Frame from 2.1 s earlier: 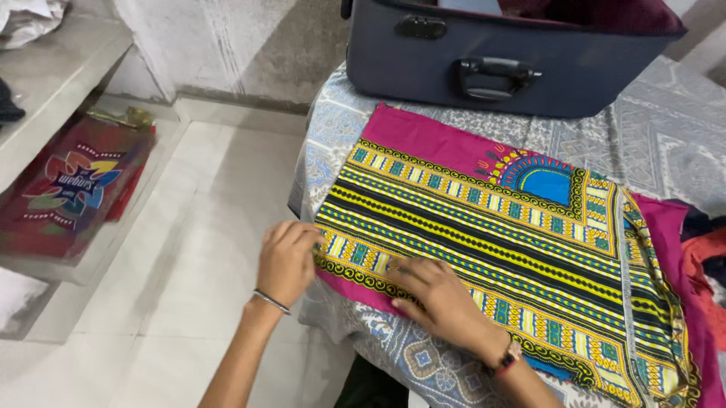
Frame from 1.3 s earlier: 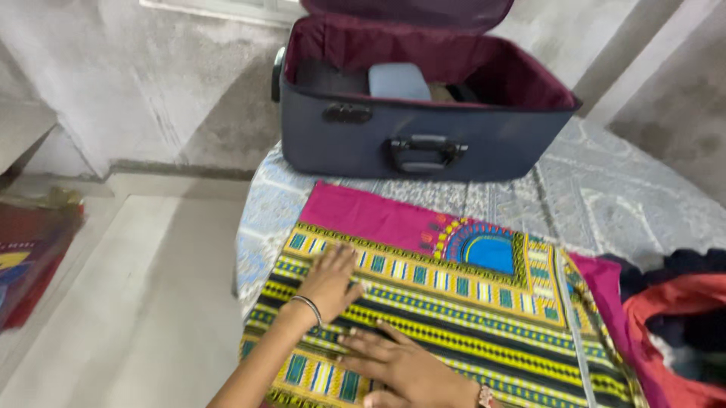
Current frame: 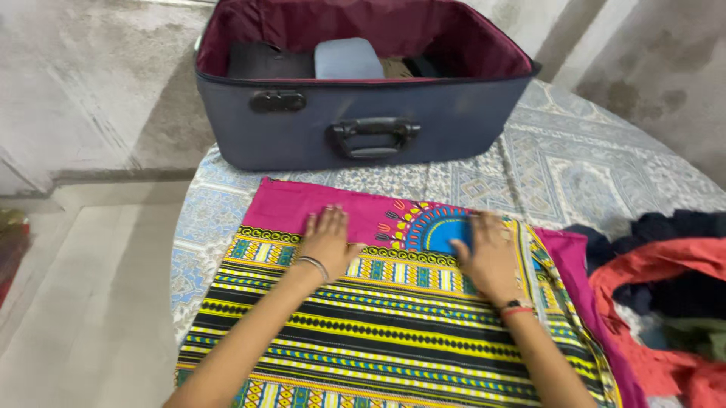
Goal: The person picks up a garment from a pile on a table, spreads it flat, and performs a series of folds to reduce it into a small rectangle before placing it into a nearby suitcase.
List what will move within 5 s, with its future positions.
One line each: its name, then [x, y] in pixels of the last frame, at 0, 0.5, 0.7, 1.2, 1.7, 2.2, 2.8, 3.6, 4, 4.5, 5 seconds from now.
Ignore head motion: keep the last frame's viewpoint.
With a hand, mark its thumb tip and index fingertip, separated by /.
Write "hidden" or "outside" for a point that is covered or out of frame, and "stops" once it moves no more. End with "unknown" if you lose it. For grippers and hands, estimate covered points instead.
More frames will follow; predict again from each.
pink and yellow patterned garment: [397, 312] [397, 312] [397, 312] [397, 312] [428, 364] [407, 346] [378, 332] [346, 324] [336, 320] [318, 308] [316, 318]
left hand: [360, 244]/[342, 211] [408, 259]/[395, 221] [408, 257]/[396, 222] [437, 346]/[436, 304] [513, 378]/[513, 356] [577, 289]/[558, 277] [511, 259]/[514, 253] [364, 236]/[384, 205] [295, 226]/[309, 188] [265, 219]/[274, 181] [270, 201]/[276, 193]
right hand: [454, 243]/[474, 216] [470, 250]/[484, 225] [485, 248]/[505, 226] [505, 322]/[533, 292] outside/[657, 385] outside outside outside outside/[231, 379] [183, 405]/[165, 390] [370, 216]/[366, 209]

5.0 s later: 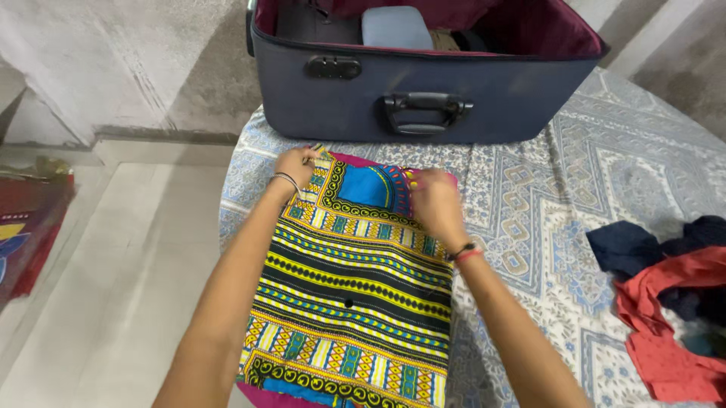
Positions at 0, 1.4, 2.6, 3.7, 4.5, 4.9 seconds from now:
left hand: [311, 163]/[317, 155] [312, 175]/[310, 142] [309, 272]/[303, 233] [253, 390]/[277, 362] [231, 397]/[251, 367] outside/[264, 380]
right hand: [418, 185]/[414, 178] [445, 177]/[443, 173] [394, 316]/[399, 270] outside outside outside

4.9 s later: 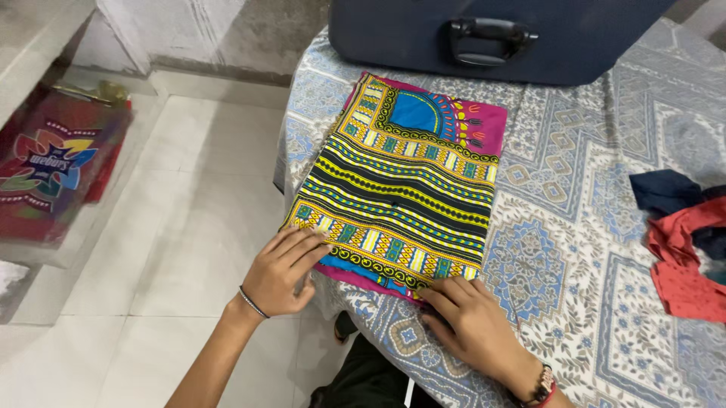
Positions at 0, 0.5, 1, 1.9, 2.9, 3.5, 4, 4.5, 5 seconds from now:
pink and yellow patterned garment: [397, 190] [401, 193] [400, 187] [401, 192] [477, 252] [471, 247] [496, 210] [490, 195] [512, 193]
left hand: [306, 276]/[325, 247] [298, 255]/[321, 229] [291, 235]/[292, 213] [300, 237]/[308, 249] [533, 319]/[535, 320] [472, 134]/[459, 120] [459, 84]/[447, 75] [408, 125]/[399, 109] [385, 173]/[385, 160]
right hand: [427, 318]/[423, 290] [458, 324]/[436, 294] [456, 322]/[445, 293] [482, 300]/[480, 292] [666, 313]/[669, 298] [640, 310]/[642, 298] [689, 202]/[688, 195] [574, 225]/[587, 199] [583, 318]/[586, 286]

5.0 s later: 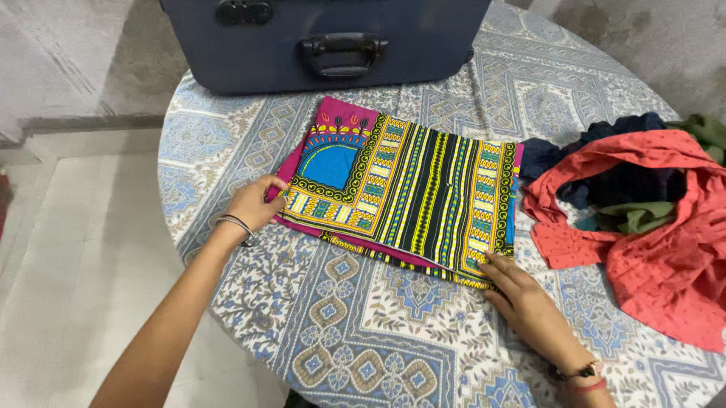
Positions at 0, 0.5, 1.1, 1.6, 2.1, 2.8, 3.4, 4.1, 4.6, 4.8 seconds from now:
pink and yellow patterned garment: [403, 193] [402, 194] [415, 215] stops
left hand: [283, 200]/[282, 186] [278, 204]/[274, 201] [289, 245]/[289, 246] [286, 243]/[276, 249] [300, 233]/[294, 229] [295, 222]/[282, 217] [305, 207]/[299, 201] [300, 193]/[292, 192] [300, 201]/[296, 196] [299, 207]/[295, 202]
right hand: [487, 295]/[483, 264] [524, 301]/[503, 276] [554, 308]/[538, 289] [449, 296]/[442, 278] [428, 298]/[424, 279] stops

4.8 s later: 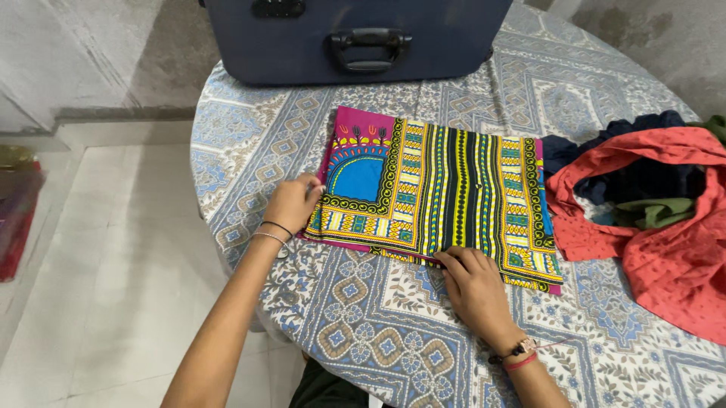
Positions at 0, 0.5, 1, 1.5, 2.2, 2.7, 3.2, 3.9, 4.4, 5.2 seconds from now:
left hand: [322, 187]/[318, 182] [305, 220]/[312, 192] [346, 256]/[374, 230] [328, 245]/[365, 230] [332, 238]/[353, 223] [324, 232]/[345, 219] [326, 233]/[343, 218] [415, 204]/[410, 171] [382, 187]/[361, 154] [393, 149]/[377, 122]
right hand: [445, 273]/[439, 255] [445, 270]/[439, 253] [445, 272]/[439, 254] [452, 271]/[442, 252] [463, 273]/[448, 251] [483, 274]/[465, 251] [553, 278]/[541, 266] [427, 218]/[433, 184] [473, 201]/[490, 177] [427, 152]/[443, 131]

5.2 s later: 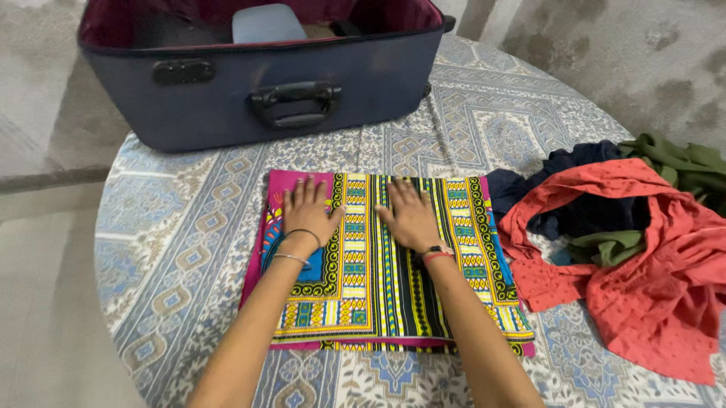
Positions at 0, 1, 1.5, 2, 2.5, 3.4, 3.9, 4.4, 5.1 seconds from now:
left hand: [341, 208]/[321, 180] [360, 244]/[350, 208] [323, 277]/[311, 240] [360, 345]/[370, 306] [346, 328]/[345, 318] [353, 343]/[377, 321] [350, 342]/[366, 328] [317, 338]/[328, 328] [299, 354]/[299, 330]
right hand: [378, 208]/[392, 182] [382, 235]/[396, 203] [455, 280]/[472, 250] [411, 334]/[413, 290] [436, 335]/[434, 323] [436, 335]/[433, 324] [437, 345]/[430, 332] [469, 341]/[454, 324] [533, 336]/[528, 328]

